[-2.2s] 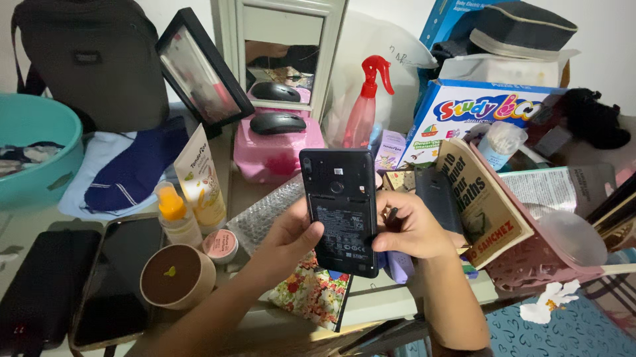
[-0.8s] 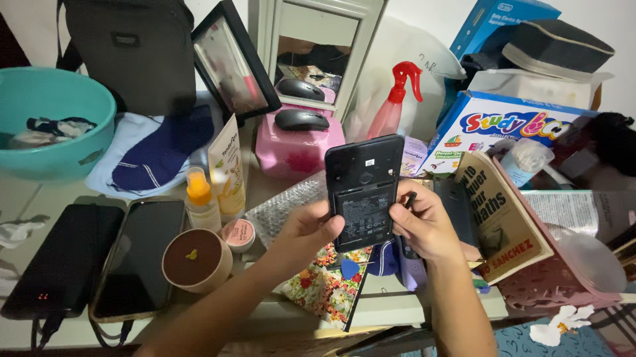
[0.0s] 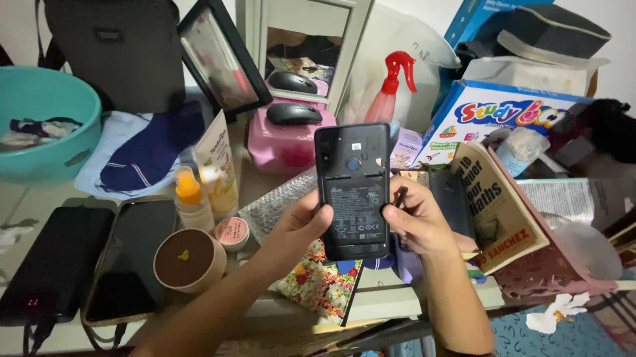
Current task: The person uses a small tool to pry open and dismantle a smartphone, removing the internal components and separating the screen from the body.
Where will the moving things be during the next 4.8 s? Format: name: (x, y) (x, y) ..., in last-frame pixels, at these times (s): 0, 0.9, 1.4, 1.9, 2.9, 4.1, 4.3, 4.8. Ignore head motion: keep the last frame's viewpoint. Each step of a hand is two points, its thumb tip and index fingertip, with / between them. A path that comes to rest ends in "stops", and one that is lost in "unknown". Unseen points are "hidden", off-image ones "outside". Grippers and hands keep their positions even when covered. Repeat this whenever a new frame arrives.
black smartphone with back cover off: (354, 191) (330, 175) (324, 185) (329, 175) (315, 187) (296, 180) (301, 182) (306, 179)
left hand: (328, 211)/(349, 191) (318, 204)/(321, 188) (351, 237)/(309, 182) (350, 232)/(312, 156) (337, 235)/(338, 182) (297, 183)/(310, 184) (300, 185)/(309, 184) (305, 185)/(315, 183)
right hand: (389, 208)/(385, 203) (375, 210)/(370, 197) (359, 223)/(349, 199) (364, 208)/(353, 190) (351, 225)/(343, 203) (351, 239)/(347, 230) (341, 253)/(329, 245) (327, 253)/(323, 237)

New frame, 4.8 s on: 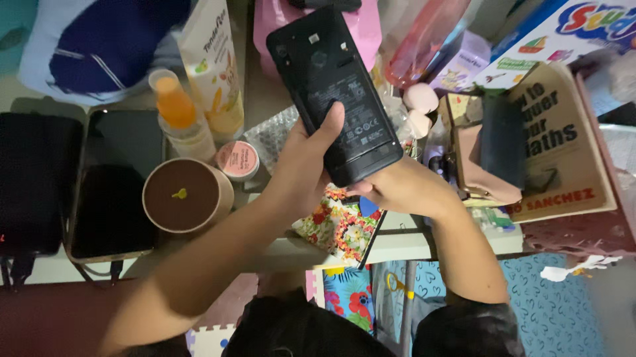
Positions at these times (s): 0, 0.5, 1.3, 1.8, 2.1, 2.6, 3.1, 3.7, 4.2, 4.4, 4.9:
black smartphone with back cover off: (334, 97) (337, 100) (342, 114) (353, 128) (355, 131) (360, 127) (353, 128) (346, 118) (348, 121) (361, 134) (362, 131)
small black screwdriver: hidden (467, 147) (435, 165) (417, 175) (426, 172) (442, 168) (434, 178) (460, 148) (463, 149) (462, 169) (449, 181)
left hand: (334, 108)/(345, 104) (346, 118)/(352, 112) (356, 133)/(359, 129) (365, 141)/(370, 138) (366, 142)/(372, 141) (367, 139)/(375, 142) (364, 139)/(374, 142) (360, 135)/(364, 130) (367, 155)/(332, 90) (381, 159)/(389, 155) (379, 160)/(385, 156)
right hand: (347, 195)/(345, 175) (419, 156)/(426, 152) (398, 162)/(400, 156) (403, 176)/(393, 169) (409, 183)/(393, 176) (415, 167)/(410, 159) (412, 181)/(403, 175) (416, 160)/(416, 152) (419, 142)/(455, 128) (412, 154)/(453, 137) (402, 158)/(413, 154)

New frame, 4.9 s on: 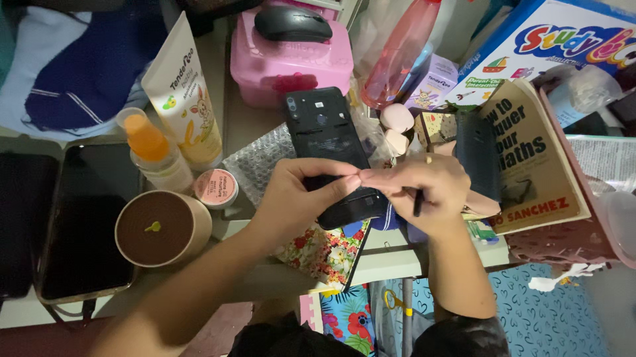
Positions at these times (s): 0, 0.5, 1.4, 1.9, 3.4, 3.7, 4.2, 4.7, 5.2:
black smartphone with back cover off: (335, 156) (331, 154) (338, 157) (339, 158) (328, 155) (328, 158) (334, 166) (334, 163) (319, 146)
small black screwdriver: (418, 201) (408, 213) (421, 183) (428, 166) (404, 172) (399, 180) (408, 174) (414, 159) (405, 171)
left hand: (352, 183)/(358, 178) (351, 181)/(353, 177) (357, 191)/(357, 191) (359, 190)/(358, 192) (356, 188)/(355, 186) (357, 191)/(360, 187) (357, 191)/(363, 187) (355, 185)/(368, 177) (345, 179)/(344, 123)
right hand: (374, 181)/(383, 177) (371, 185)/(369, 169) (552, 172)/(456, 181) (399, 174)/(458, 141) (380, 184)/(425, 161) (374, 199)/(420, 177) (373, 195)/(424, 162) (379, 187)/(437, 146) (372, 204)/(422, 165)

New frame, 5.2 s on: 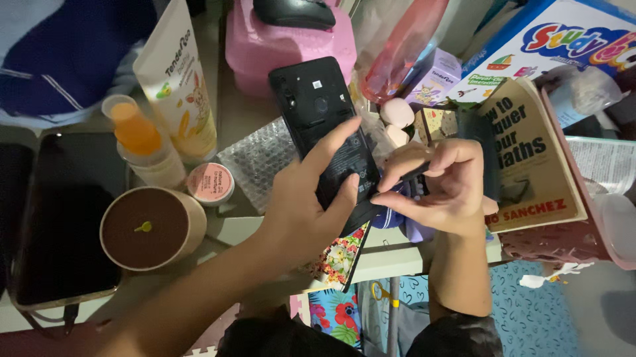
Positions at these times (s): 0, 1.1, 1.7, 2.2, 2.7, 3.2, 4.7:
black smartphone with back cover off: (327, 144) (322, 141) (319, 135) (308, 116) (318, 116) stops
small black screwdriver: (413, 173) (402, 188) (397, 186) (397, 170) (406, 177) (405, 181) (417, 193)
left hand: (353, 180)/(355, 120) (348, 178)/(347, 117) (346, 170)/(344, 114) (349, 188)/(335, 107) (352, 192)/(351, 116) (351, 194)/(352, 120) (351, 194)/(354, 137)
right hand: (377, 205)/(433, 167) (372, 204)/(425, 194) (420, 179)/(418, 184) (426, 177)/(418, 161) (425, 181)/(426, 168) (420, 179)/(435, 181) (410, 204)/(445, 197)

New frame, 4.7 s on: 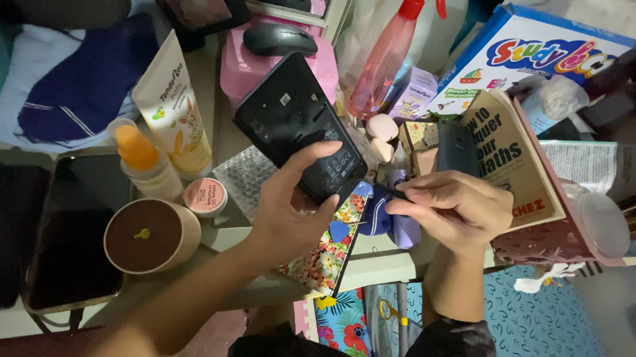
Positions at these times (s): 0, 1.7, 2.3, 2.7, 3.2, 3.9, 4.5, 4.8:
black smartphone with back cover off: (300, 131) (380, 268) outside (306, 330) (304, 320) (330, 315) (356, 293) (300, 145)
small black screwdriver: (396, 193) hidden hidden hidden hidden hidden (424, 254) (380, 181)
left hand: (336, 198)/(334, 146) (347, 302)/(392, 268) outside (294, 336)/(318, 326) (288, 325)/(311, 318) (311, 322)/(338, 317) (332, 304)/(378, 268) (310, 184)/(286, 119)
right hand: (390, 204)/(422, 195) (499, 268)/(496, 278) (341, 343)/(340, 341) (308, 322)/(313, 318) (324, 313)/(327, 313) (341, 290)/(339, 290) (421, 252)/(421, 258) (378, 195)/(375, 187)

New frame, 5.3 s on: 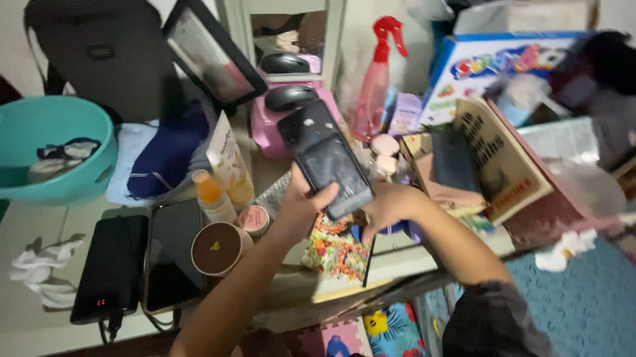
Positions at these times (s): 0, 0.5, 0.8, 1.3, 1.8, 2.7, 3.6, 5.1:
black smartphone with back cover off: (325, 161) (344, 161) (350, 167) (357, 170) (359, 171) (359, 162) (356, 157) (320, 159)
small black screwdriver: (404, 171) (394, 151) (387, 160) hidden hidden (397, 158) (404, 166) (386, 176)
left hand: (334, 190)/(322, 159) (344, 195)/(343, 172) (344, 192)/(345, 174) (350, 194)/(354, 185) (354, 204)/(357, 183) (348, 222)/(360, 169) (344, 215)/(348, 160) (326, 174)/(334, 170)
right hand: (366, 247)/(342, 210) (388, 162)/(389, 151) (378, 183)/(371, 162) (369, 188)/(364, 170) (372, 183)/(362, 167) (385, 166)/(373, 164) (380, 171)/(380, 168) (373, 201)/(375, 195)

